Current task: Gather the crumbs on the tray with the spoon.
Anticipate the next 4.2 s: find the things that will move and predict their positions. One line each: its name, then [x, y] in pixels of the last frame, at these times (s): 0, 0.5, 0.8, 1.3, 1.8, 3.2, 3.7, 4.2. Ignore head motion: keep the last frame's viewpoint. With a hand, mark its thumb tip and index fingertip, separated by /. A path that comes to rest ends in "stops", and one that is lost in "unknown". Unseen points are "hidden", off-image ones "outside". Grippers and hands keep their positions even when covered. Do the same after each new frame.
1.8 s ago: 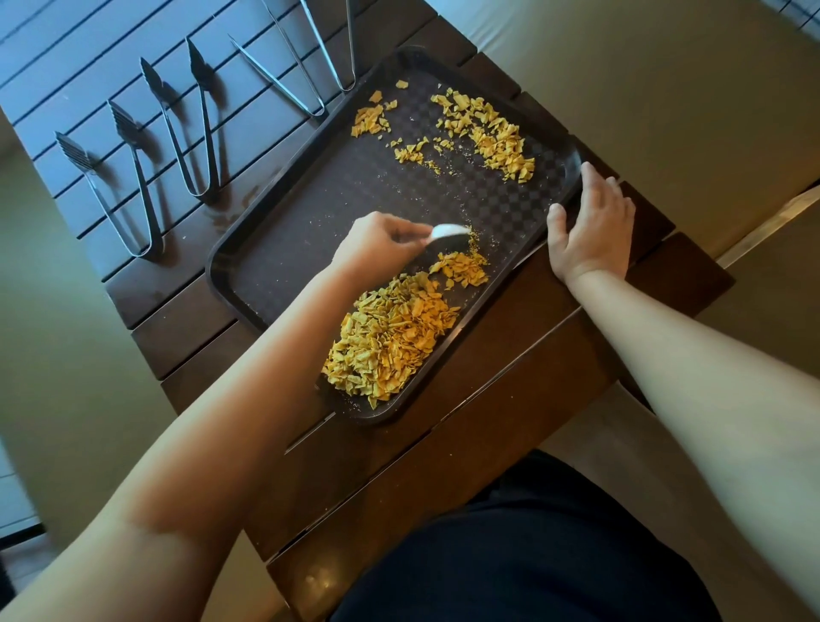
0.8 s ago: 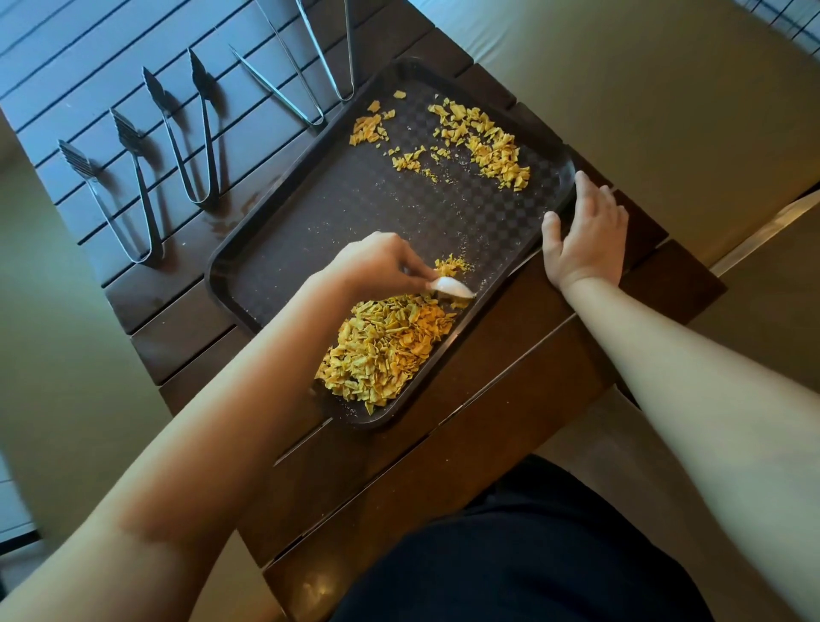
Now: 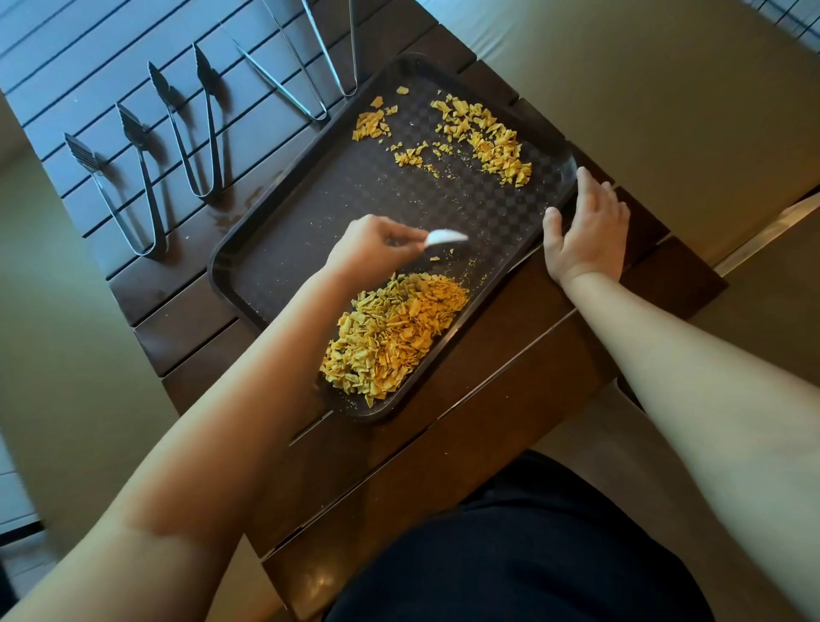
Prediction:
white plastic spoon: [441, 237] [443, 287] [433, 244] [449, 245] [461, 183] [514, 185] [486, 174] [510, 178]
left hand: [422, 243]/[427, 233] [430, 281]/[434, 272] [418, 247]/[421, 236] [432, 249]/[437, 240] [441, 196]/[451, 188] [496, 184]/[505, 174] [465, 185]/[472, 171] [488, 187]/[498, 170]

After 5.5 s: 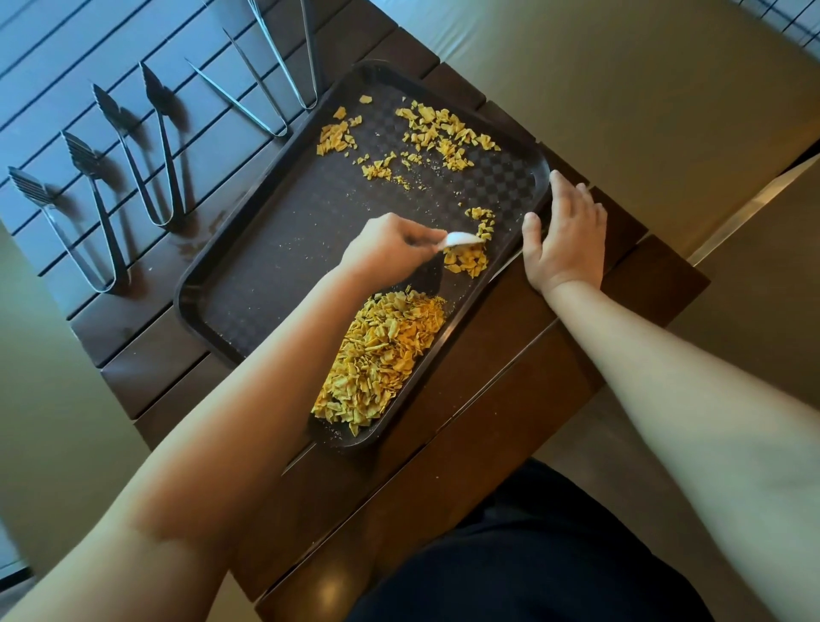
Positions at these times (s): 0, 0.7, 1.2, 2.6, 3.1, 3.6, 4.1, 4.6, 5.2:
white plastic spoon: [457, 239] [479, 197] [460, 235] [462, 251] [411, 223] [435, 237] [420, 293] [415, 301] [403, 294]
yellow crumbs: [381, 353] [391, 352] [374, 354] [383, 349] [375, 353] [376, 351] [367, 358] stops
left hand: [431, 232]/[440, 219] [458, 203]/[465, 186] [440, 229]/[449, 219] [441, 254]/[450, 241] [392, 233]/[397, 217] [416, 242]/[424, 227] [401, 280]/[414, 270] [397, 292]/[406, 284] [384, 292]/[391, 280]

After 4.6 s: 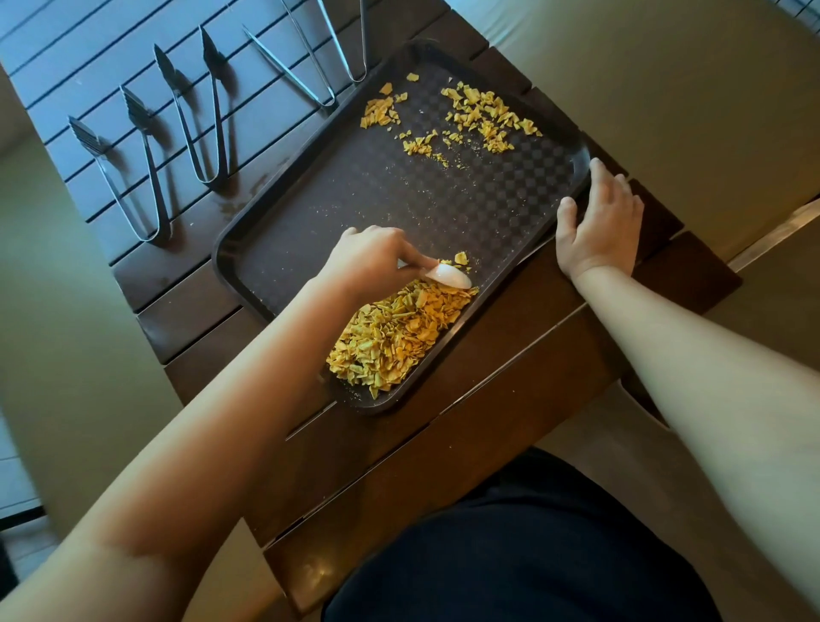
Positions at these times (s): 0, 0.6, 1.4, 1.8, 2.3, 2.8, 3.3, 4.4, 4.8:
white plastic spoon: [445, 274] [434, 267] [457, 214] [462, 113] [491, 136] [506, 150] [483, 134] [501, 131] [531, 149]
left hand: [429, 263]/[437, 258] [415, 262]/[423, 253] [430, 213]/[445, 196] [444, 129]/[453, 105] [461, 147]/[476, 131] [467, 156]/[481, 141] [457, 158]/[469, 138] [478, 159]/[490, 135] [497, 166]/[520, 146]

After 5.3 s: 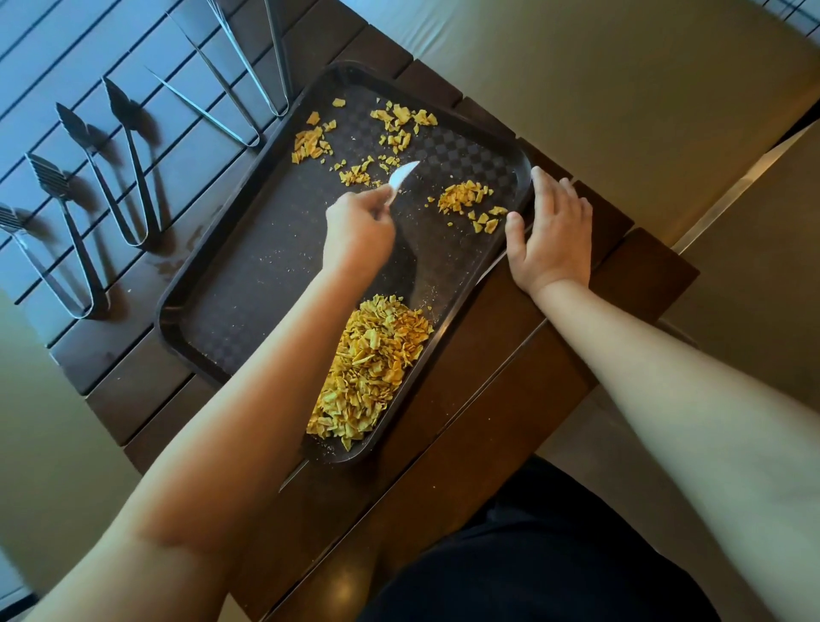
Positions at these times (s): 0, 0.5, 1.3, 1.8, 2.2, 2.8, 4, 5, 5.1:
white plastic spoon: [400, 177] [414, 172] [460, 237] [477, 216] [447, 195] [420, 218] [450, 244] [453, 248] [444, 261]
left hand: [378, 202]/[384, 182] [405, 204]/[408, 185] [419, 233]/[445, 227] [439, 219]/[463, 208] [412, 204]/[433, 186] [395, 237]/[406, 223] [421, 245]/[434, 243] [410, 239]/[441, 235] [396, 251]/[429, 252]

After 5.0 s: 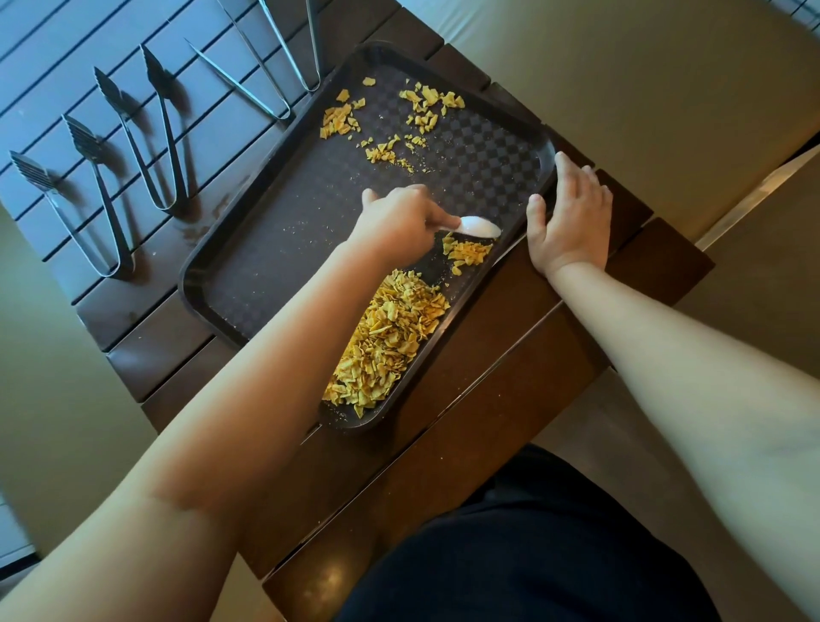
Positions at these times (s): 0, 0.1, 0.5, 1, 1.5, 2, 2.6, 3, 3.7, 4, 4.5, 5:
white plastic spoon: [474, 227] [464, 239] [467, 207] [444, 245] [425, 271] [437, 269] [447, 260] [474, 219] [458, 219] [421, 281] [425, 289] [402, 164]
left hand: [433, 216]/[463, 214] [418, 226]/[450, 230] [430, 207]/[457, 195] [406, 240]/[427, 233] [396, 258]/[416, 254] [401, 264]/[425, 263] [416, 246]/[436, 244] [443, 214]/[463, 204] [427, 224]/[445, 217] [395, 275]/[409, 270] [392, 281]/[411, 277] [374, 187]/[383, 164]

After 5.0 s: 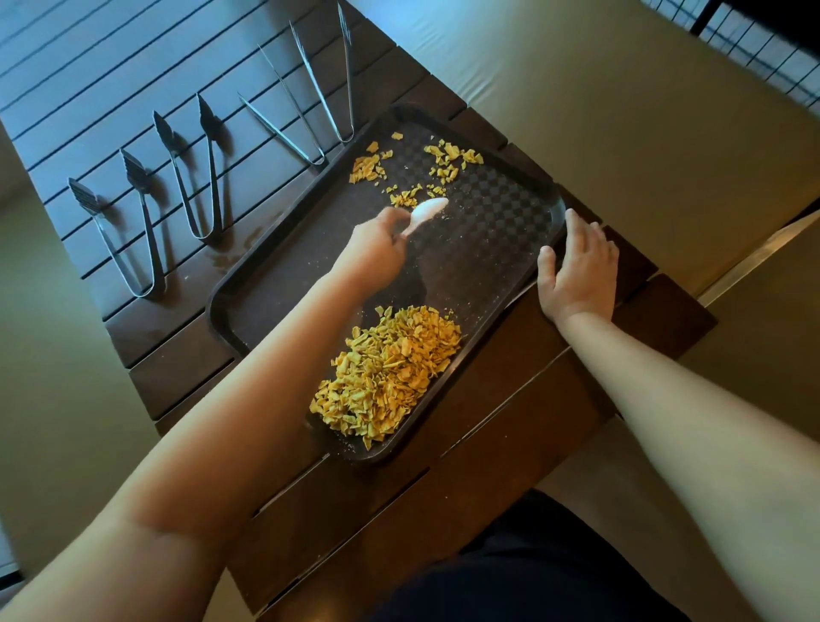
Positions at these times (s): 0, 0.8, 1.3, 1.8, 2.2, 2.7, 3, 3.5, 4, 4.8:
white plastic spoon: [424, 212] [474, 185] [454, 179] [475, 177] [475, 173] [492, 196] [459, 161] [466, 206] [451, 220] [452, 185]
left hand: [397, 230]/[406, 210] [440, 197]/[457, 181] [425, 199]/[440, 173] [429, 185]/[460, 172] [430, 172]/[462, 165] [447, 191]/[476, 190] [419, 162]/[444, 157] [422, 195]/[449, 192] [407, 225]/[436, 218] [426, 195]/[440, 183]

